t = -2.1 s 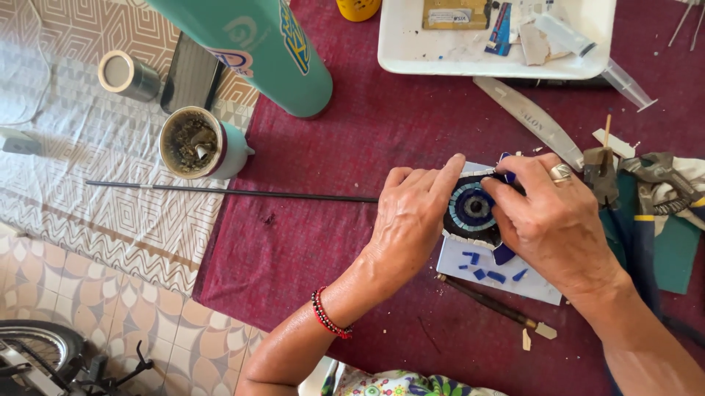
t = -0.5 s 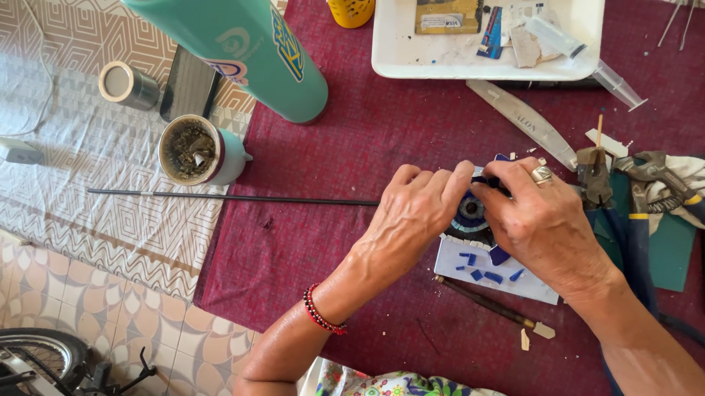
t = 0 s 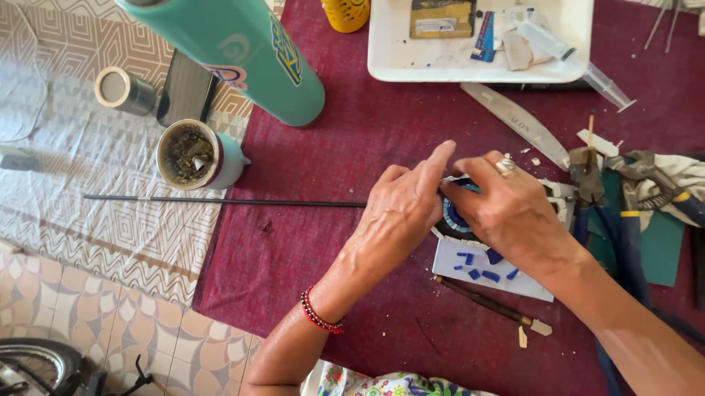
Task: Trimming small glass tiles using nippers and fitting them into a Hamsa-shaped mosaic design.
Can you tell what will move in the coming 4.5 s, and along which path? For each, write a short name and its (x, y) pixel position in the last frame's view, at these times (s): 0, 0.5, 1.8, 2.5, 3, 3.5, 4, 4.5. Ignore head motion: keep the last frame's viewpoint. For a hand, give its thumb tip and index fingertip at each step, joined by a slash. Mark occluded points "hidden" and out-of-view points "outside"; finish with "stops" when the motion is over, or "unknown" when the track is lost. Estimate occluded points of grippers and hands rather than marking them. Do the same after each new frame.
tile nippers with blue and yellow handles: (648, 198) (648, 198) (698, 194) outside outside (616, 223) (584, 234) (584, 236)
crumpled white rag: (677, 181) (677, 181) (650, 186) (675, 195) (648, 195) (664, 208) stops
small blue glass tile piece: hidden (470, 183) (504, 207) (513, 203) (527, 202) (541, 200) (520, 206) (521, 209)
left hand: (423, 193)/(449, 146) (458, 209)/(466, 175) (498, 205)/(493, 200) (506, 205)/(507, 198) (569, 244)/(579, 244) (530, 205)/(527, 192) (514, 206)/(519, 193) (513, 209)/(521, 201)
right hand: (457, 180)/(451, 185) (478, 191)/(474, 195) outside outside (667, 223)/outside (644, 265)/(662, 218) (598, 269)/(623, 217) (598, 271)/(618, 221)

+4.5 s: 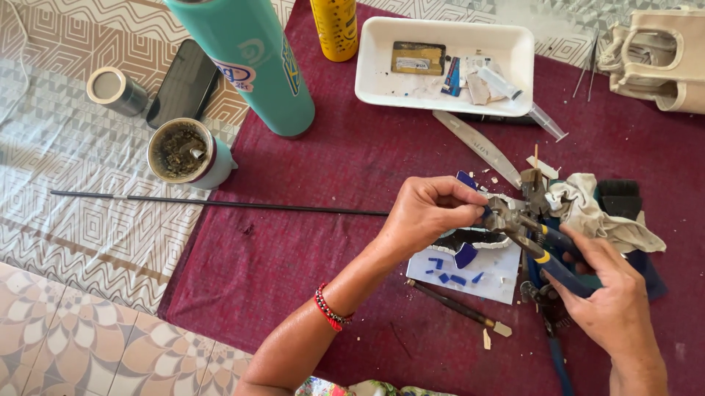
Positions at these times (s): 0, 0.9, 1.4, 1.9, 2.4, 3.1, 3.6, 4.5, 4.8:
tile nippers with blue and yellow handles: (536, 241) (539, 249) (544, 253) (570, 229) (583, 210) stops
small blue glass tile piece: (486, 210) (488, 217) (490, 218) (487, 213) (469, 211) (453, 207) (413, 199) (408, 195) hidden
left hand: (479, 211)/(485, 204) (480, 221)/(485, 211) (485, 225)/(488, 210) (482, 215)/(484, 207) (463, 211)/(466, 202) (446, 207)/(455, 197) (409, 199)/(414, 193) (406, 200)/(411, 192) (408, 201)/(408, 199)
right hand: (549, 273)/(562, 227) (557, 275)/(557, 240) (564, 275)/(570, 255) (568, 263)/(595, 235) (566, 247)/(617, 227) (564, 249)/(631, 235) (545, 246)/(597, 216) (468, 241)/(487, 215) (442, 243)/(455, 222)

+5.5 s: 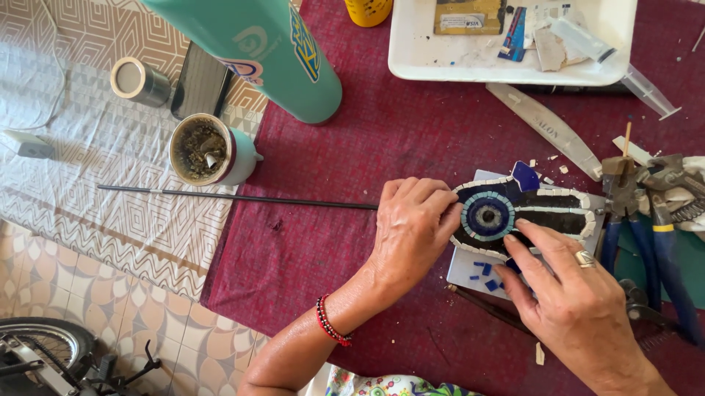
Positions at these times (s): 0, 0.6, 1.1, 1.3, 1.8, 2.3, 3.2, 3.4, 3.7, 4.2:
left hand: (456, 200)/(452, 205) (438, 209)/(463, 203) (477, 245)/(505, 238) (503, 277)/(518, 277) (489, 301)/(487, 297) (485, 294)/(492, 292) (508, 299)/(513, 291) (519, 299)/(518, 296) (522, 302)/(513, 306) (526, 308)/(526, 308)
right hand: (497, 261)/(509, 240) (584, 256)/(556, 248) (562, 289)/(559, 288) (562, 309)/(553, 304) (518, 306)/(515, 297) (521, 296)/(520, 290) (554, 299)/(549, 285) (546, 302)/(542, 291) (539, 302)/(532, 288) (541, 300)/(535, 287)

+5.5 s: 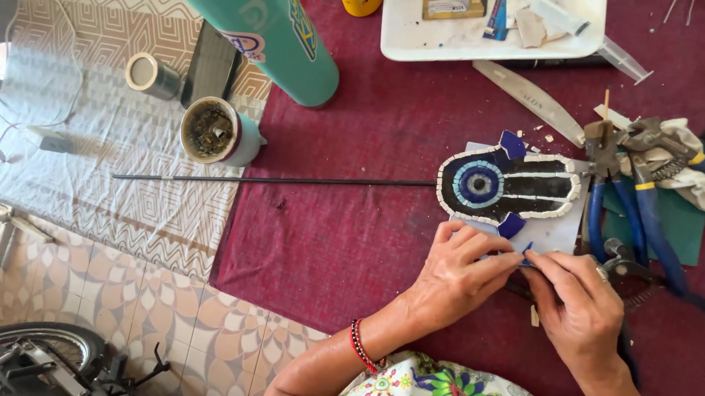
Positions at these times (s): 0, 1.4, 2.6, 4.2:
oblong blue glass tile piece: (522, 262) (447, 177) (444, 179) (489, 196)
left hand: (513, 262)/(521, 258) (431, 173)/(447, 164) (438, 177)/(443, 162) (504, 201)/(508, 187)
right hand: (527, 267)/(532, 252) (518, 266)/(516, 255) (519, 265)/(514, 255) (668, 250)/(692, 228)

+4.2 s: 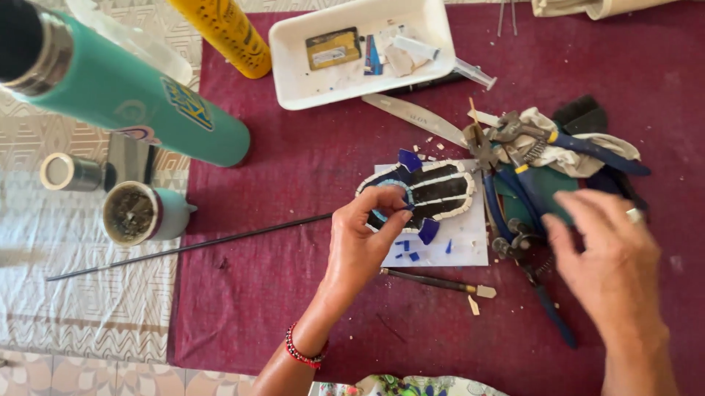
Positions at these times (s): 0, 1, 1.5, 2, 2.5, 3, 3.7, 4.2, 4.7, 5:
wheeled glass nippers with dark blue handles: (529, 262) (610, 217) (459, 262) (464, 272) (484, 294) (483, 288) (478, 286) (473, 286) stops
oblong blue glass tile piece: (405, 208) (399, 205) (393, 232) (411, 237) (442, 258) (442, 249) (428, 251) stops
left hand: (405, 212)/(403, 200) (396, 215)/(396, 196) (395, 233)/(389, 230) (413, 239)/(408, 235) (441, 260)/(442, 254) (439, 256)/(442, 246) (424, 254)/(422, 248) stops
right hand: (549, 218)/(558, 196) (566, 290)/(574, 253) (459, 329)/(441, 301) (472, 348)/(452, 320) (496, 376)/(473, 354) (487, 367)/(482, 349) (495, 365)/(459, 337) (483, 361)/(455, 339) (485, 362)/(454, 342) (477, 363)/(455, 342)

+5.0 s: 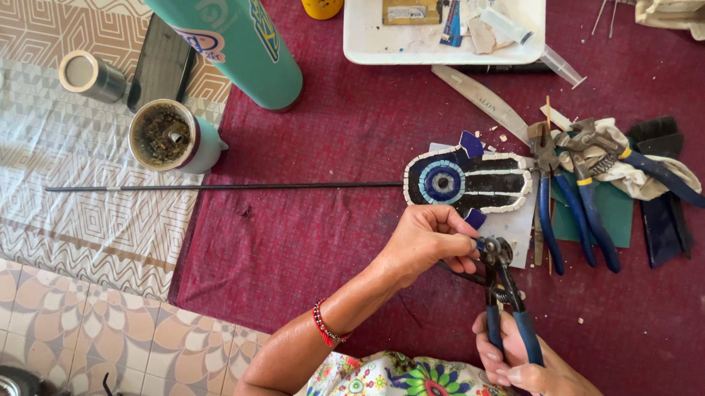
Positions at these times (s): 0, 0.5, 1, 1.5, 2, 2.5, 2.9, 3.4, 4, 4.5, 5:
wheeled glass nippers with dark blue handles: (502, 286) (501, 285) (501, 283) (504, 278) (522, 277) (510, 285) (506, 284) stops
oblong blue glass tile piece: (480, 243) (479, 242) (478, 242) (473, 231) (480, 235) (488, 238) (487, 240) stops
left hand: (471, 247)/(472, 239) (471, 246)/(471, 239) (471, 245)/(472, 240) (471, 236)/(458, 230) (484, 243)/(486, 234) (487, 248)/(476, 240) (486, 249)/(476, 242) (485, 250)/(472, 242) stops
right hand: (500, 359)/(473, 335) (510, 364)/(467, 333) (499, 356)/(480, 339) (497, 352)/(474, 326) (510, 353)/(486, 324) (508, 361)/(478, 330) (507, 363)/(476, 329) stops

